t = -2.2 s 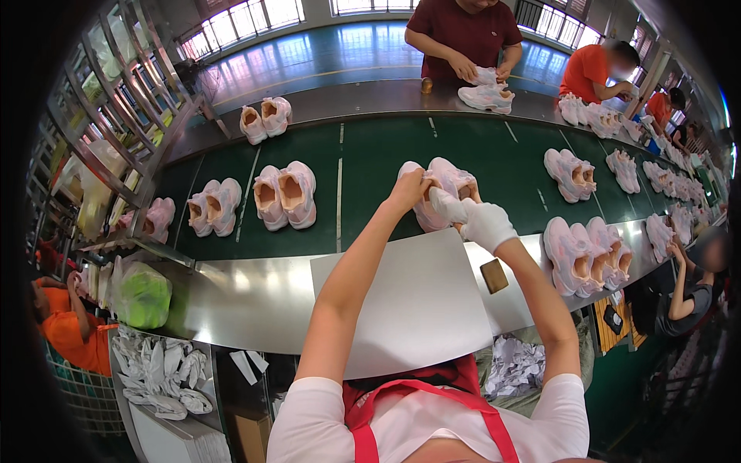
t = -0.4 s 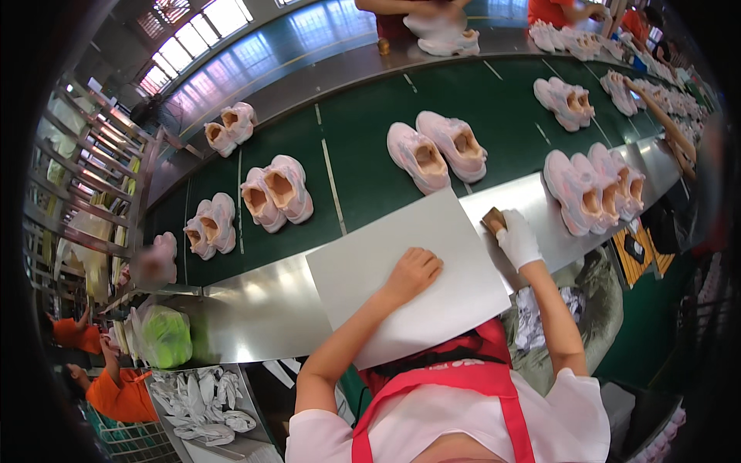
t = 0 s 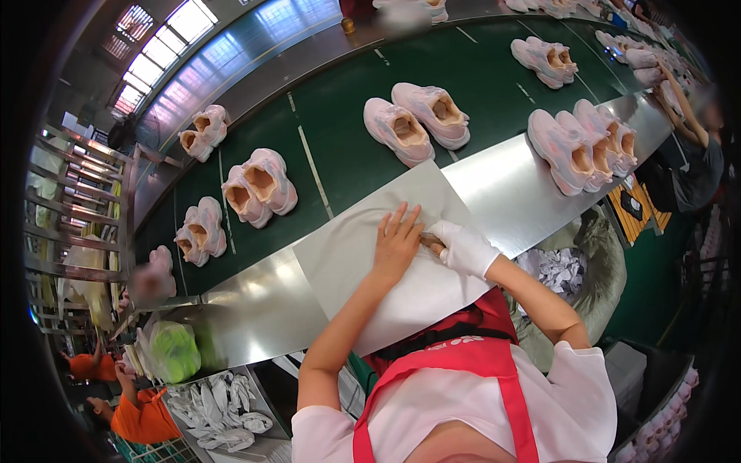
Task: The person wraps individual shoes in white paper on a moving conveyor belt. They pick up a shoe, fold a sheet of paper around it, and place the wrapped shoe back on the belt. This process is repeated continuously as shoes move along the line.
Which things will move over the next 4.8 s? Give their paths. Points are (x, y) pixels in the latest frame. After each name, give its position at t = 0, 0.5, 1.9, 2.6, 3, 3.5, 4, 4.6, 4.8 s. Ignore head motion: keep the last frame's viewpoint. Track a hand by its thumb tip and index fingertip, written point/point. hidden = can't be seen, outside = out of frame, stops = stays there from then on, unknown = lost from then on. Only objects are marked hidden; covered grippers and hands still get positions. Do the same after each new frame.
small brown block: (431, 241) (487, 216) stops
white paper sheet: (396, 260) (406, 266) (410, 312) (388, 316) (368, 319) (349, 311) (361, 323) (365, 288) (360, 286)
crumpled pale lilac paper: hidden hidden (402, 242) (410, 224) (406, 231) (363, 254) (408, 277) hidden hidden
left hand: (414, 234)/(418, 226) (409, 234)/(409, 238) (393, 255)/(388, 236) (373, 264)/(376, 259) (369, 271)/(348, 246) (315, 270)/(315, 259) (369, 289)/(356, 293) (363, 232)/(358, 247) (364, 233)/(356, 249)
right hand: (434, 243)/(431, 233) (533, 221)/(535, 213) (443, 249)/(441, 235) (434, 227)/(435, 204) (415, 210)/(411, 185) (417, 251)/(418, 240) (379, 255)/(381, 251) (509, 259)/(504, 253) (570, 264)/(569, 262)

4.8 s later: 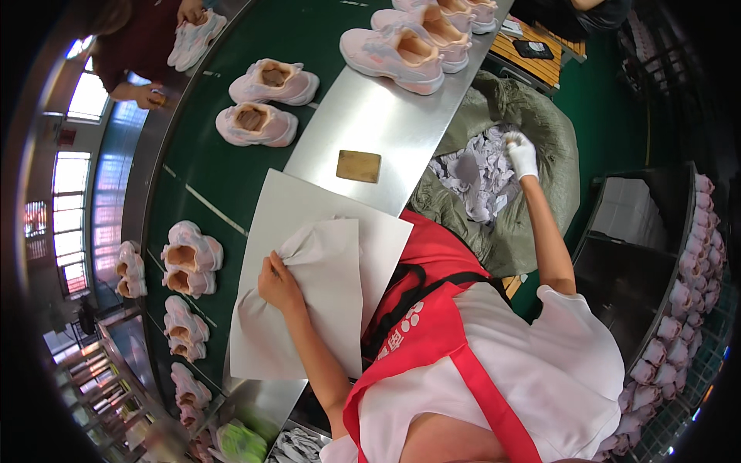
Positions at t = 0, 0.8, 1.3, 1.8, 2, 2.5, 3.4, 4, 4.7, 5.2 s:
white paper sheet: (307, 295) (302, 299) (330, 334) (297, 348) (275, 368) (299, 358) (252, 376) (249, 271) (252, 295) (262, 308)
crumpled pale lilac paper: hidden (490, 166) (466, 145) (220, 268) (238, 285) (225, 312) hidden hidden hidden hidden
left hand: (273, 253)/(280, 269) (271, 260)/(279, 275) (280, 293)/(271, 268) (236, 316)/(239, 309) (258, 318)/(255, 313) (258, 343)/(257, 346) (200, 321)/(185, 323) (294, 280)/(222, 273) (235, 305)/(255, 252) (246, 277)/(265, 267)
right hand: (500, 143)/(498, 141) (500, 166)/(496, 166) (485, 138)/(474, 123) (263, 254)/(259, 235) (259, 311)/(213, 307) (246, 291)/(236, 293) (249, 350)/(190, 300) (251, 287)/(237, 237) (294, 285)/(255, 307) (292, 325)/(258, 323)

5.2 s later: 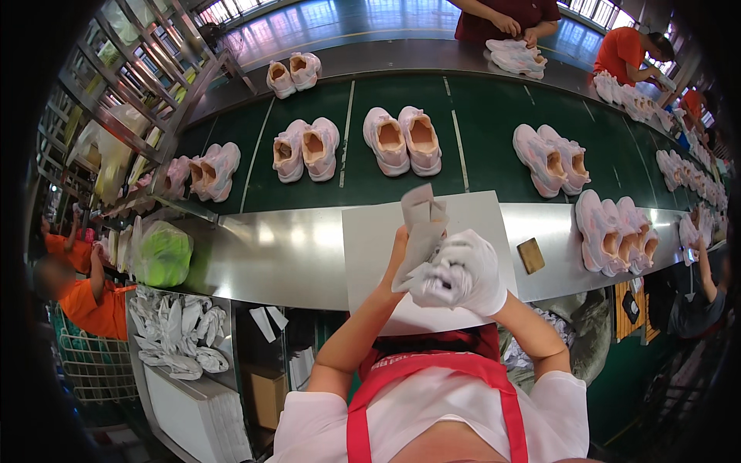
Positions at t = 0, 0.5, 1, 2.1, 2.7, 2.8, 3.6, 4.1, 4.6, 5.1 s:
small brown block: (530, 256) (530, 256) (530, 256) (530, 256) (516, 247) (514, 245) (496, 234) (516, 248) (522, 249) (490, 239)
white paper sheet: (434, 255) (412, 215) (407, 210) hidden hidden hidden (452, 140) stops
pale pink sneaker: (420, 141) (420, 141) (420, 141) (435, 158) (436, 151) (436, 147) (449, 144) stops
left hand: (439, 225)/(444, 235) (426, 219)/(409, 201) (390, 171)/(409, 173) (434, 124)/(434, 124) (440, 131)/(438, 123) (440, 139)/(437, 125) (315, 156)/(303, 148) (295, 148)/(297, 141) (342, 172)/(337, 158) (448, 256)/(455, 251)
right hand: (429, 286)/(433, 260) (420, 250)/(445, 192) (404, 245)/(399, 203) (430, 153)/(434, 149) (442, 133)/(446, 127) (444, 138)/(451, 128) (494, 233)/(494, 219) (515, 247)/(516, 235) (517, 255)/(534, 239) (491, 244)/(495, 234)

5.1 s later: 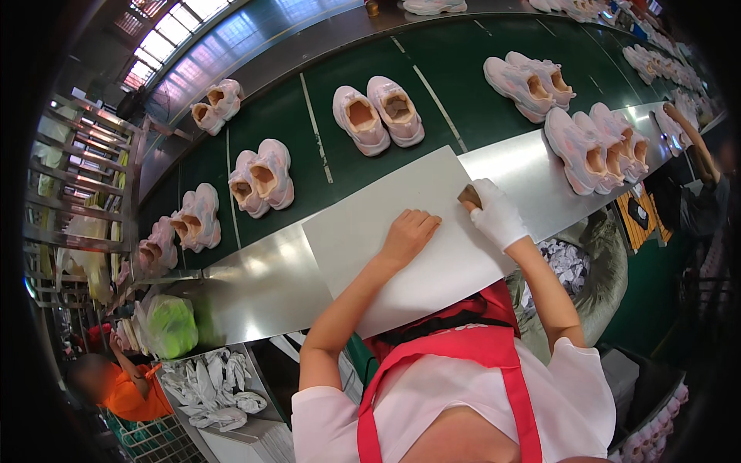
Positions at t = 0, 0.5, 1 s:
small brown block: (469, 197) (470, 192) (490, 201)
white paper sheet: (405, 245) (422, 264) (400, 273)
left hand: (431, 228)/(436, 221) (416, 231)/(419, 230) (418, 225)/(418, 226)
right hand: (471, 202)/(472, 190) (472, 202)/(478, 188) (542, 272)/(546, 278)

